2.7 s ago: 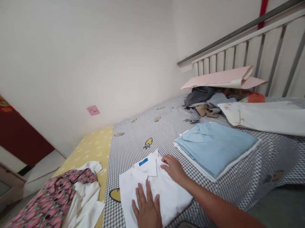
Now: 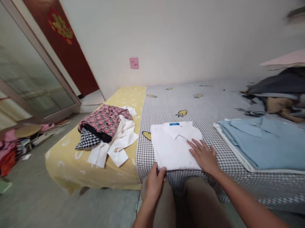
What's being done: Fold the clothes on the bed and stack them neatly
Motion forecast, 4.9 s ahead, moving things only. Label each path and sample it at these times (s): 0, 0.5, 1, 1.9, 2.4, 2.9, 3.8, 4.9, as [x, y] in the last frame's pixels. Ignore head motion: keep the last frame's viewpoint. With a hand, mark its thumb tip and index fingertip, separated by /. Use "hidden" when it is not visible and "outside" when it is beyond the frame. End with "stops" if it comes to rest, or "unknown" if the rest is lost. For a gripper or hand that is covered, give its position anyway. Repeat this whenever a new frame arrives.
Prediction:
left hand: [165, 166]/[163, 168] [163, 161]/[157, 172] [147, 159]/[143, 155] [177, 140]/[174, 131] [177, 141]/[175, 131] [181, 143]/[181, 132] [180, 141]/[180, 132] [180, 142]/[180, 134]
right hand: [191, 149]/[188, 142] [188, 146]/[186, 140] [229, 169]/[218, 165] [202, 128]/[196, 133] [188, 124]/[185, 126] [189, 121]/[185, 124] [216, 144]/[210, 145] [212, 155]/[208, 164]

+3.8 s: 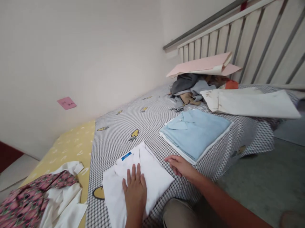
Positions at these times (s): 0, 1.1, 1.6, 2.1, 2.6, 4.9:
white collared shirt with blue label: [136, 181] [136, 181] [136, 181] [144, 186] [144, 185] outside
right hand: [167, 160]/[165, 162] [169, 175]/[173, 184] [184, 184]/[179, 175] [169, 210]/[168, 198] [169, 215]/[168, 199] [159, 205]/[156, 189]

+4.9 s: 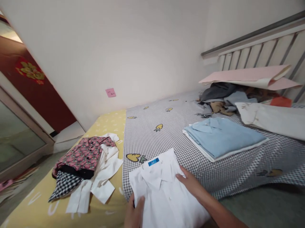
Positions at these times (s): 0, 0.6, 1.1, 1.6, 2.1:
white collared shirt with blue label: [164, 195] [188, 162] [217, 125] [215, 133] [215, 134]
right hand: [175, 174]/[173, 166] [198, 145]/[191, 140] [226, 106]/[222, 105] [234, 118]/[232, 108] [214, 122]/[213, 116]

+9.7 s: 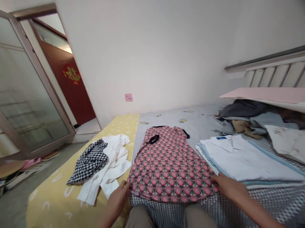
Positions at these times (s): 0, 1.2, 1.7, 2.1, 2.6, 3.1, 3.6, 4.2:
pink floral top with black trim: [169, 166] [169, 154] [169, 151] [169, 159] [169, 159] [169, 159] [169, 159] [172, 157]
left hand: [127, 192]/[131, 188] [165, 149]/[165, 144] [148, 137]/[146, 135] unknown

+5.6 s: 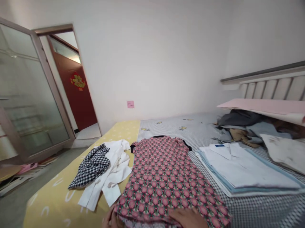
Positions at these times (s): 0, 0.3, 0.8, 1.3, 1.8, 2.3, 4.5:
pink floral top with black trim: [164, 177] [164, 175] [164, 175] [164, 175] [164, 175] [164, 175] [180, 184]
right hand: outside/[168, 213] [182, 181]/[177, 175] [182, 166]/[181, 160] [184, 169]/[182, 161] [182, 167]/[182, 160] [183, 166]/[182, 160] [165, 171]/[165, 169]

